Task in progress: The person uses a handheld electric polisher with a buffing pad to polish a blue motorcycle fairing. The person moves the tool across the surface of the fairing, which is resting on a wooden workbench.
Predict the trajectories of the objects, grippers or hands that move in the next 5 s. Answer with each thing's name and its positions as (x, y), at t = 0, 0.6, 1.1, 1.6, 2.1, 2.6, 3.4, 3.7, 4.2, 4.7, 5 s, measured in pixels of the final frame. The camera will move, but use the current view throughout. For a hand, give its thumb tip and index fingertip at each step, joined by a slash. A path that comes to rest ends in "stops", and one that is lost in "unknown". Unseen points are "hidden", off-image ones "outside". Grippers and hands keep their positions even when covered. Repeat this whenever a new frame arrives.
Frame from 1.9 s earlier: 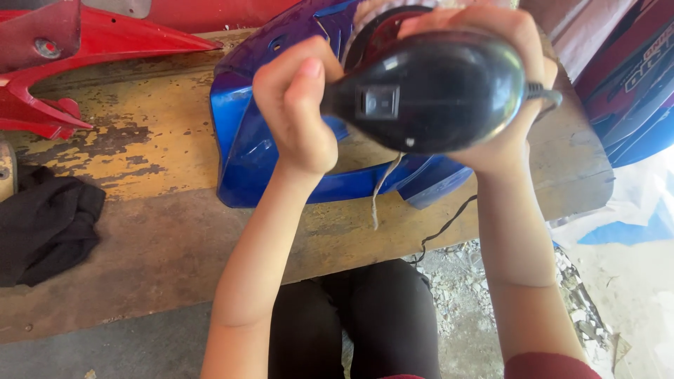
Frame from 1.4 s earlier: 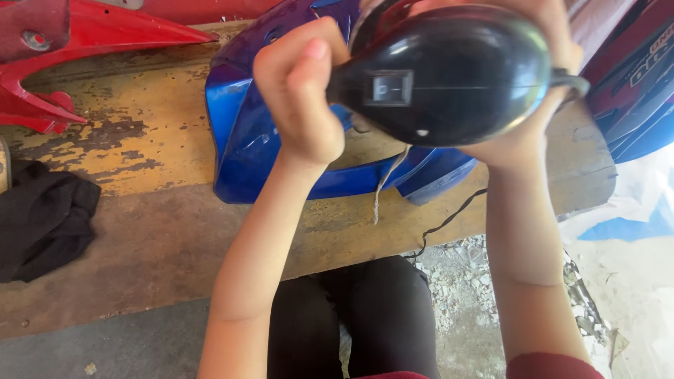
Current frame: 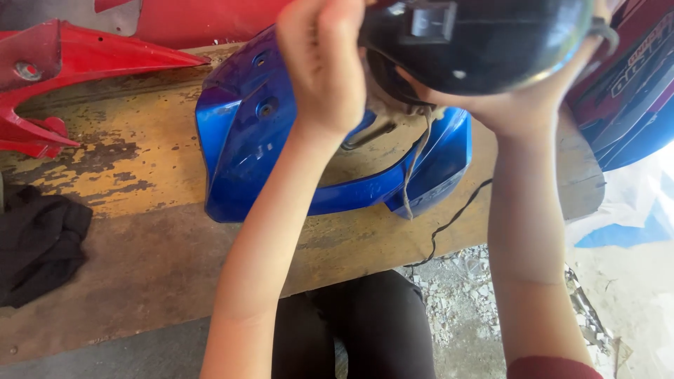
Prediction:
black electric polisher with buffing pad: (463, 42) (512, 38) (569, 56) (607, 54) (627, 67) (629, 86) (615, 138) (586, 166) (581, 172) (564, 186) (556, 183)
left hand: outside/(367, 26) outside/(396, 20) outside/(487, 17) outside/(531, 17) outside/(553, 15) outside/(624, 51) (627, 107)/(614, 109) (583, 162)/(563, 154) (565, 176)/(558, 163) (549, 201)/(537, 187) (533, 196)/(529, 182)
right hand: (435, 97)/outside (459, 80)/outside (490, 79)/(537, 32) (508, 69)/(541, 34) (516, 78)/(547, 47) (528, 77)/(576, 45) (557, 111)/(601, 99) (579, 146)/(595, 147) (597, 169)/(631, 182) (564, 187)/(603, 208) (565, 191)/(603, 212)

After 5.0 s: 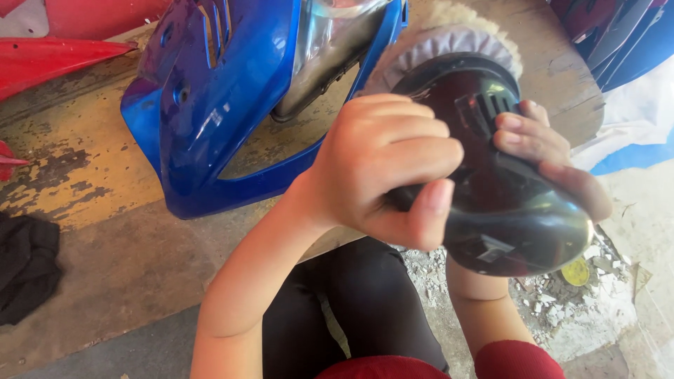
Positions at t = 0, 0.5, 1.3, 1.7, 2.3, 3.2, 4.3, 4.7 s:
black electric polisher with buffing pad: (484, 158) (471, 169) (466, 190) (455, 184) (442, 196) (444, 196) (436, 219) (425, 224)
left hand: (447, 187)/(441, 170) (444, 202)/(431, 190) (443, 226)/(427, 214) (432, 217)/(422, 209) (423, 239)/(408, 229) (425, 238)/(414, 237) (416, 263)/(404, 258) (412, 266)/(398, 261)
right hand: (503, 162)/(555, 178) (492, 179)/(544, 191) (481, 183)/(522, 205) (470, 187)/(515, 203) (465, 204)/(501, 222) (456, 212)/(501, 229) (448, 228)/(486, 249) (438, 229)/(472, 249)

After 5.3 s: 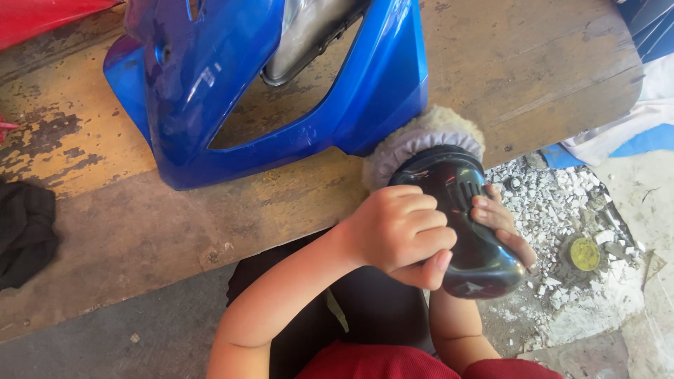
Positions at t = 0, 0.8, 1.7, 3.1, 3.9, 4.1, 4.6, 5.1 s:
black electric polisher with buffing pad: (453, 207) (460, 204) (449, 207) (479, 181) (457, 191) (470, 199) (493, 196) (533, 160)
left hand: (447, 249)/(435, 245) (468, 244)/(452, 240) (453, 244)/(438, 240) (462, 218)/(451, 215) (439, 244)/(427, 240) (454, 249)/(440, 243) (475, 229)/(453, 222) (551, 152)/(544, 152)
right hand: (478, 221)/(504, 234) (487, 215)/(511, 228) (472, 216)/(499, 228) (496, 197)/(527, 191) (486, 219)/(527, 223) (506, 219)/(538, 223) (518, 208)/(575, 199) (489, 163)/(638, 117)

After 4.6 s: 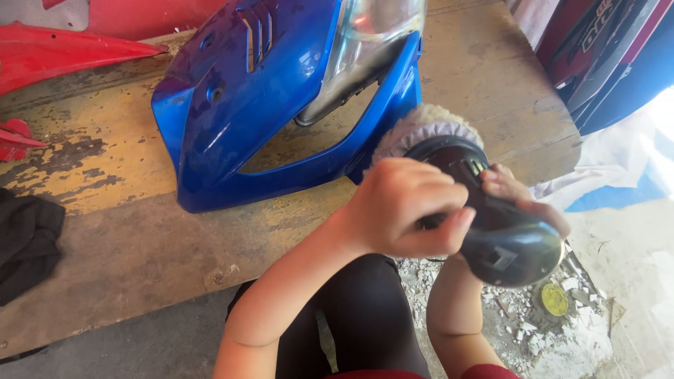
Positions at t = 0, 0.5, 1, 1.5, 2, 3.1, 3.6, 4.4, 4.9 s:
black electric polisher with buffing pad: (472, 198) (497, 170) (503, 147) (518, 131) (524, 123) (526, 102) (524, 102) (516, 71) (515, 85)
left hand: (461, 213)/(445, 211) (507, 150)/(503, 157) (509, 116)/(511, 130) (525, 83)/(534, 100) (550, 66)/(520, 87) (551, 36)/(525, 60) (538, 40)/(532, 58) outside/(501, 18) (497, 26)/(491, 44)
right hand: (490, 211)/(530, 205) (466, 179)/(563, 147) (460, 153)/(541, 117) (470, 136)/(542, 98) (481, 124)/(544, 93) (486, 93)/(561, 65) (476, 101)/(552, 61) (464, 78)/(552, 19) (463, 93)/(550, 34)

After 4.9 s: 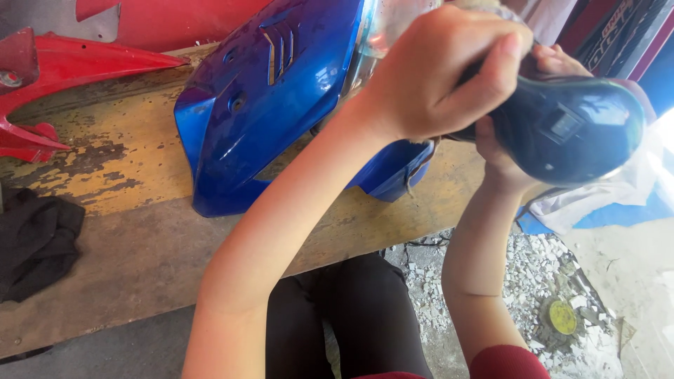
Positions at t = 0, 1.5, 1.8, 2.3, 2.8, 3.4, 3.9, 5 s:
black electric polisher with buffing pad: (529, 107) (523, 114) (492, 105) (492, 117) (495, 141) (479, 144) (469, 140) (441, 147)
left hand: (516, 53)/(508, 70) (498, 75)/(485, 91) (450, 64)/(428, 85) (463, 95)/(458, 104) (485, 127)/(482, 129) (453, 125)/(444, 133) (443, 119)/(437, 127) (401, 131)/(397, 141)
right hand: (477, 113)/(560, 62) (470, 134)/(548, 73) (442, 123)/(516, 67) (444, 154)/(526, 86) (452, 184)/(539, 113) (437, 171)/(510, 113) (427, 174)/(504, 108) (405, 171)/(475, 121)

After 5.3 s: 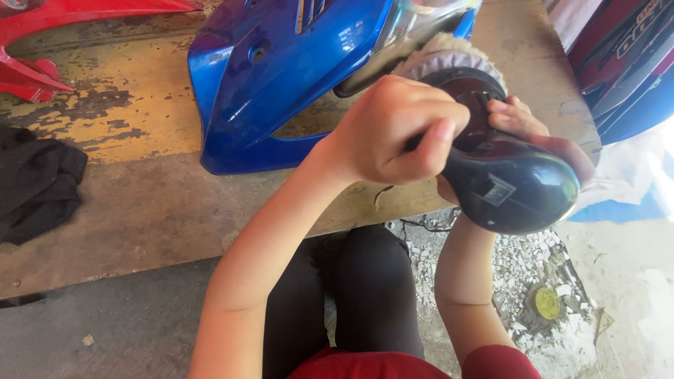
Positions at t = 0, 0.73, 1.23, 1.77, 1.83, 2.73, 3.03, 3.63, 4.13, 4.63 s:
black electric polisher with buffing pad: (481, 142) (468, 130) (454, 144) (431, 146) (426, 144) (394, 140) (373, 135) (325, 133) (318, 139) (301, 140)
left hand: (447, 122)/(434, 135) (421, 104)/(403, 122) (408, 125)/(395, 141) (382, 130)/(377, 146) (372, 126)/(366, 144) (334, 120)/(328, 143) (308, 115)/(312, 137) (242, 121)/(266, 140) (234, 127)/(261, 146) (218, 128)/(247, 148)
right hand: (443, 146)/(505, 118) (451, 135)/(508, 119) (455, 145)/(498, 139) (413, 144)/(451, 123) (422, 140)/(448, 122) (409, 132)/(423, 122) (393, 122)/(407, 118) (341, 126)/(360, 114) (324, 136)/(347, 123) (310, 137)/(329, 123)

